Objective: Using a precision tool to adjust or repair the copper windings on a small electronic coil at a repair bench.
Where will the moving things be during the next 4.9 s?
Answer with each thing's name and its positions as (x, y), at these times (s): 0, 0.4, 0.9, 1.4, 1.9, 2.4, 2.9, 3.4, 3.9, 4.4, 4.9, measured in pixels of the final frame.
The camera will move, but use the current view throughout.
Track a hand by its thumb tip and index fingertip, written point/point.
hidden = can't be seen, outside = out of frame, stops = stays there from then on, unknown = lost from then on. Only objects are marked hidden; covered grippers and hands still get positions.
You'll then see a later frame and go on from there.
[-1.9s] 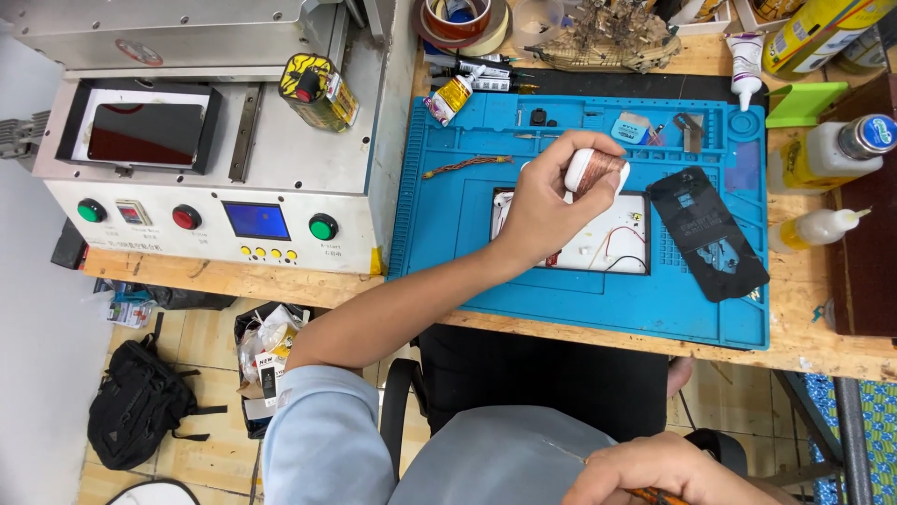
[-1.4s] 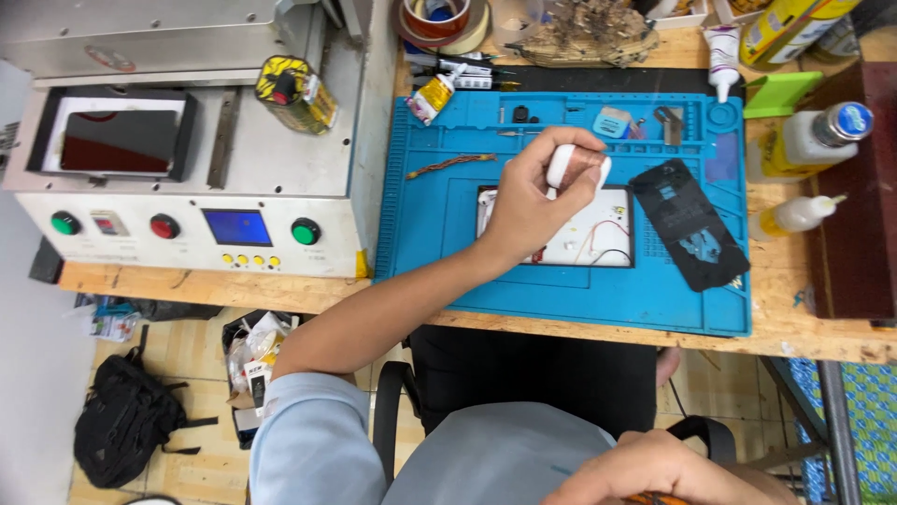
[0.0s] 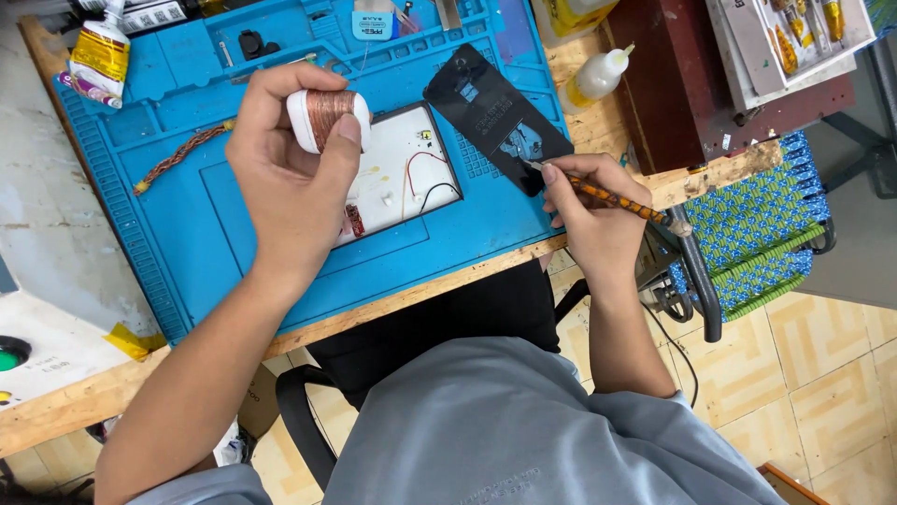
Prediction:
white earbud case wound with copper wire: (329, 121) (330, 123) (288, 130) (327, 174) (326, 174) (325, 173) (326, 174) (344, 184) (369, 179) (368, 184) (370, 189)
precision knife with orange patterned handle: (608, 198) (601, 195) (598, 106) (534, 165) (525, 185) (522, 189) (524, 187) (525, 130) (504, 136) stops
left hand: (345, 116)/(333, 85) (349, 121)/(334, 86) (315, 123)/(293, 92) (359, 189)/(336, 142) (362, 187)/(336, 142) (360, 183)/(338, 142) (364, 185)/(340, 141) (383, 197)/(361, 155) (402, 202)/(367, 146) (401, 203)/(374, 155) (403, 206)/(378, 165)
right hand: (547, 169)/(550, 167) (538, 170)/(540, 167) (495, 144)/(490, 104) (463, 200)/(441, 168) (436, 213)/(426, 176) (428, 211)/(419, 172) (426, 205)/(419, 170) (498, 100)/(463, 125) (426, 177)/(472, 135) (425, 172)/(472, 133) (428, 179)/(475, 140)

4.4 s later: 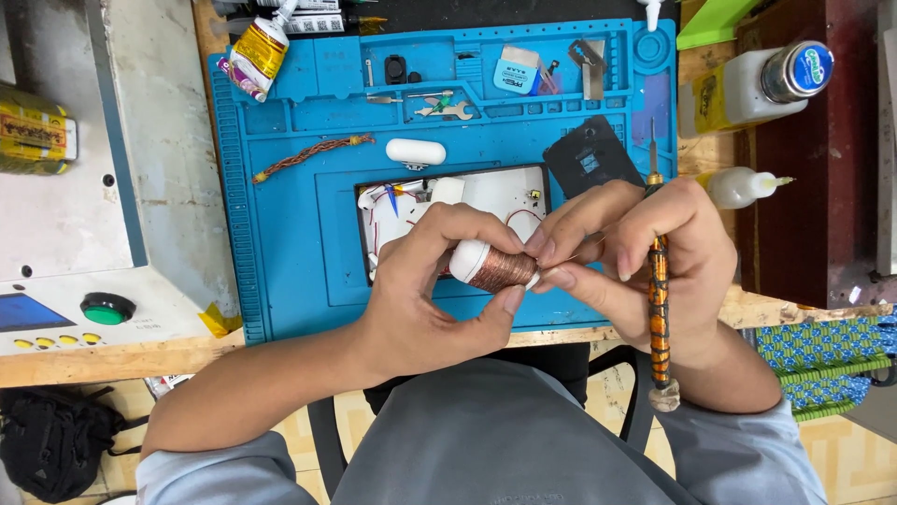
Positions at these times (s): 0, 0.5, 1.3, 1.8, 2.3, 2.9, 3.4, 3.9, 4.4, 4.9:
white earbud case wound with copper wire: (493, 267) (493, 271) (490, 270) (487, 263) (473, 225) (486, 237) (482, 226) (491, 240) (491, 330) (478, 307)
precision knife with orange patterned handle: (659, 274) (655, 276) (651, 273) (712, 258) (727, 317) (731, 310) (706, 304) (717, 302) (760, 349) (703, 377)
left hand: (519, 292)/(509, 244) (519, 294)/(510, 254) (521, 290)/(514, 261) (518, 279)/(507, 257) (495, 226)/(485, 205) (506, 240)/(494, 217) (501, 231)/(482, 206) (510, 250)/(490, 217) (519, 353)/(481, 330) (511, 339)/(494, 321)
right hand: (556, 275)/(623, 259) (557, 281)/(624, 267) (555, 284)/(622, 267) (730, 229)/(695, 171) (683, 266)/(687, 251) (680, 273)/(663, 270) (653, 267)/(654, 260) (665, 268)/(660, 258) (735, 382)/(656, 323) (661, 393)/(625, 349)

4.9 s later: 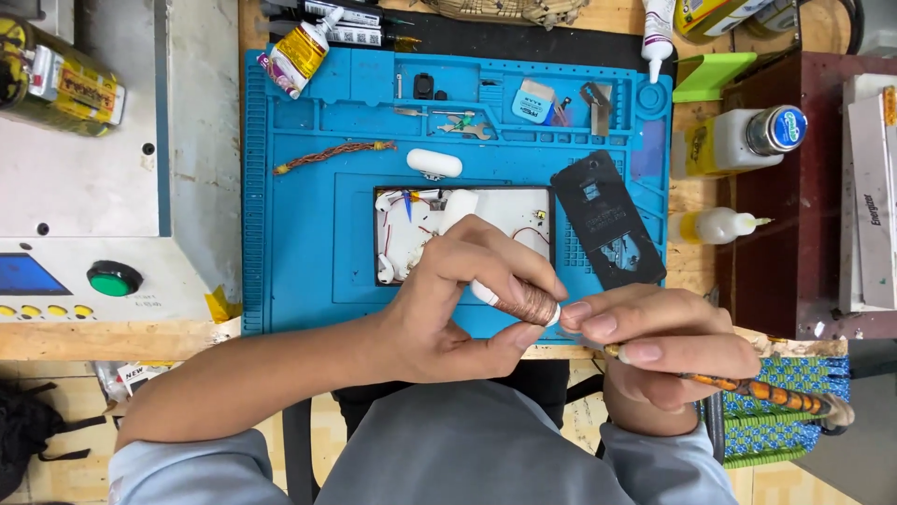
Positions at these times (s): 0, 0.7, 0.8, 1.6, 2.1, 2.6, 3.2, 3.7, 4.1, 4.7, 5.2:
white earbud case wound with copper wire: (517, 299) (515, 298) (516, 298) (533, 290) (536, 293) (535, 293) (535, 293) (544, 294) (540, 294) (548, 288) (530, 283)
precision knife with orange patterned handle: (712, 379) (702, 379) (704, 379) (682, 290) (676, 283) (673, 283) (669, 283) (690, 285) (679, 294) (679, 283) (660, 288)
left hand: (545, 331)/(533, 312) (545, 330)/(532, 299) (545, 327)/(531, 296) (557, 317)/(542, 280) (559, 321)/(546, 287) (556, 318)/(544, 288) (557, 321)/(543, 290) (557, 322)/(557, 293) (559, 322)/(564, 284) (560, 319)/(575, 269) (558, 309)/(559, 271)
right hand: (674, 392)/(639, 353) (638, 385)/(625, 343) (640, 383)/(623, 342) (596, 326)/(672, 306) (590, 305)/(660, 300) (588, 304)/(657, 302) (585, 303)/(651, 303) (604, 302)/(667, 303) (599, 322)/(653, 314) (588, 309)/(649, 312) (569, 312)/(621, 318)

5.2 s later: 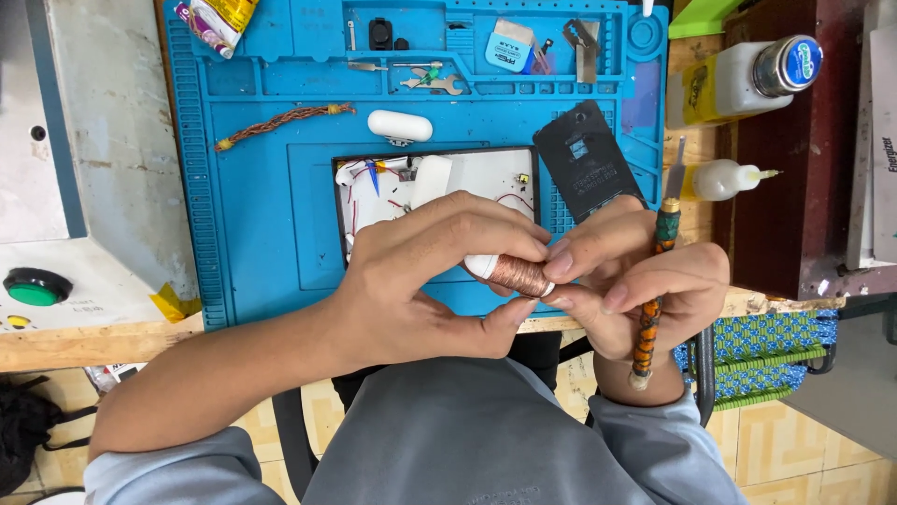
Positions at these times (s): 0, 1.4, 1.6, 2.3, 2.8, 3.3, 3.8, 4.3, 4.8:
white earbud case wound with copper wire: (509, 271) (510, 272) (511, 272) (510, 268) (508, 262) (513, 264) (512, 262) (511, 263) (504, 228)
precision knife with orange patterned handle: (659, 267) (661, 266) (660, 264) (652, 255) (650, 253) (657, 254) (654, 257) (653, 258) (830, 257)
left hand: (542, 298)/(541, 256) (545, 292)/(543, 260) (544, 292)/(543, 260) (540, 292)/(543, 254) (530, 292)/(543, 247) (536, 293)/(550, 251) (534, 293)/(548, 252) (538, 296)/(547, 254) (527, 258)/(529, 218)
right hand: (556, 298)/(614, 302) (564, 296)/(632, 297) (570, 294)/(630, 295) (563, 286)/(620, 285) (557, 281)/(616, 284) (562, 284)/(625, 280) (561, 284)/(616, 286) (563, 285)/(617, 283) (836, 230)/(855, 159)

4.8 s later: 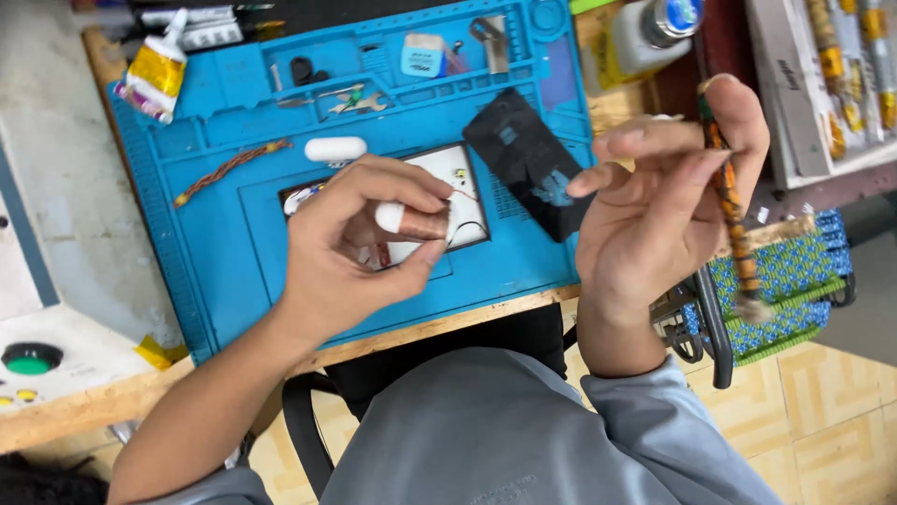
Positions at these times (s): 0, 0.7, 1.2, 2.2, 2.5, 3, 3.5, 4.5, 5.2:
white earbud case wound with copper wire: (413, 220) (421, 198) (424, 208) (429, 271) (426, 297) (427, 297) (428, 297) (434, 290) (434, 289)
precision knife with orange patterned handle: (726, 185) (664, 250) (641, 242) (647, 310) (620, 343) (616, 350) (638, 333) (579, 288) (575, 285)
left hand: (444, 244)/(431, 207) (442, 216)/(433, 182) (451, 232)/(440, 195) (456, 298)/(445, 260) (454, 329)/(443, 285) (457, 333)/(444, 286) (456, 333)/(446, 288) (465, 318)/(451, 282) (464, 319)/(453, 281)
right hand: (718, 159)/(728, 90) (624, 221)/(615, 233) (595, 220)/(592, 216) (604, 324)/(584, 289) (570, 349)/(557, 321) (564, 354)/(553, 324) (641, 325)/(612, 286) (493, 298)/(558, 295) (487, 294)/(545, 297)

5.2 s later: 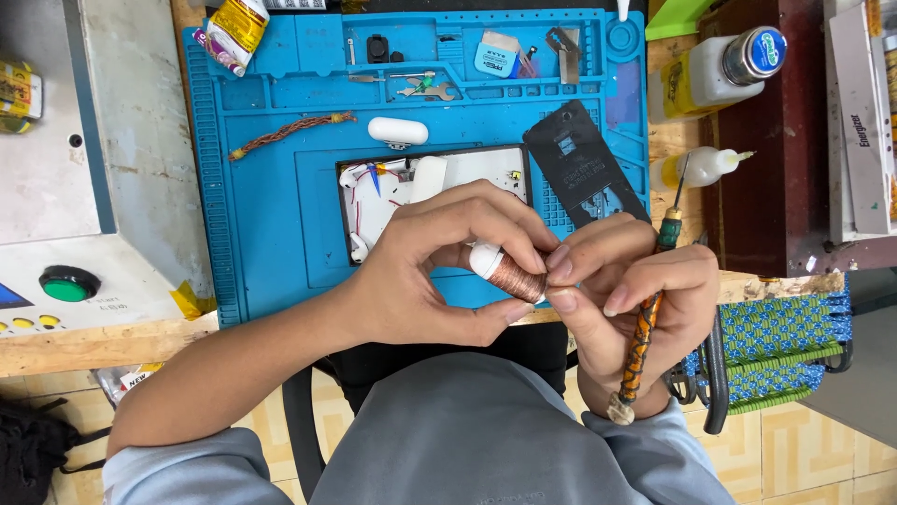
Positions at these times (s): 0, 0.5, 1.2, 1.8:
white earbud case wound with copper wire: (509, 274) (506, 268) (505, 252) (504, 254)
precision knife with orange patterned handle: (653, 292) (645, 298) (637, 288) (631, 294)
left hand: (531, 310)/(535, 268) (529, 299)/(534, 263) (526, 287)/(532, 245) (524, 293)/(529, 247)
right hand: (558, 288)/(617, 299) (554, 285)/(614, 297) (548, 280)/(601, 290) (545, 282)/(597, 289)

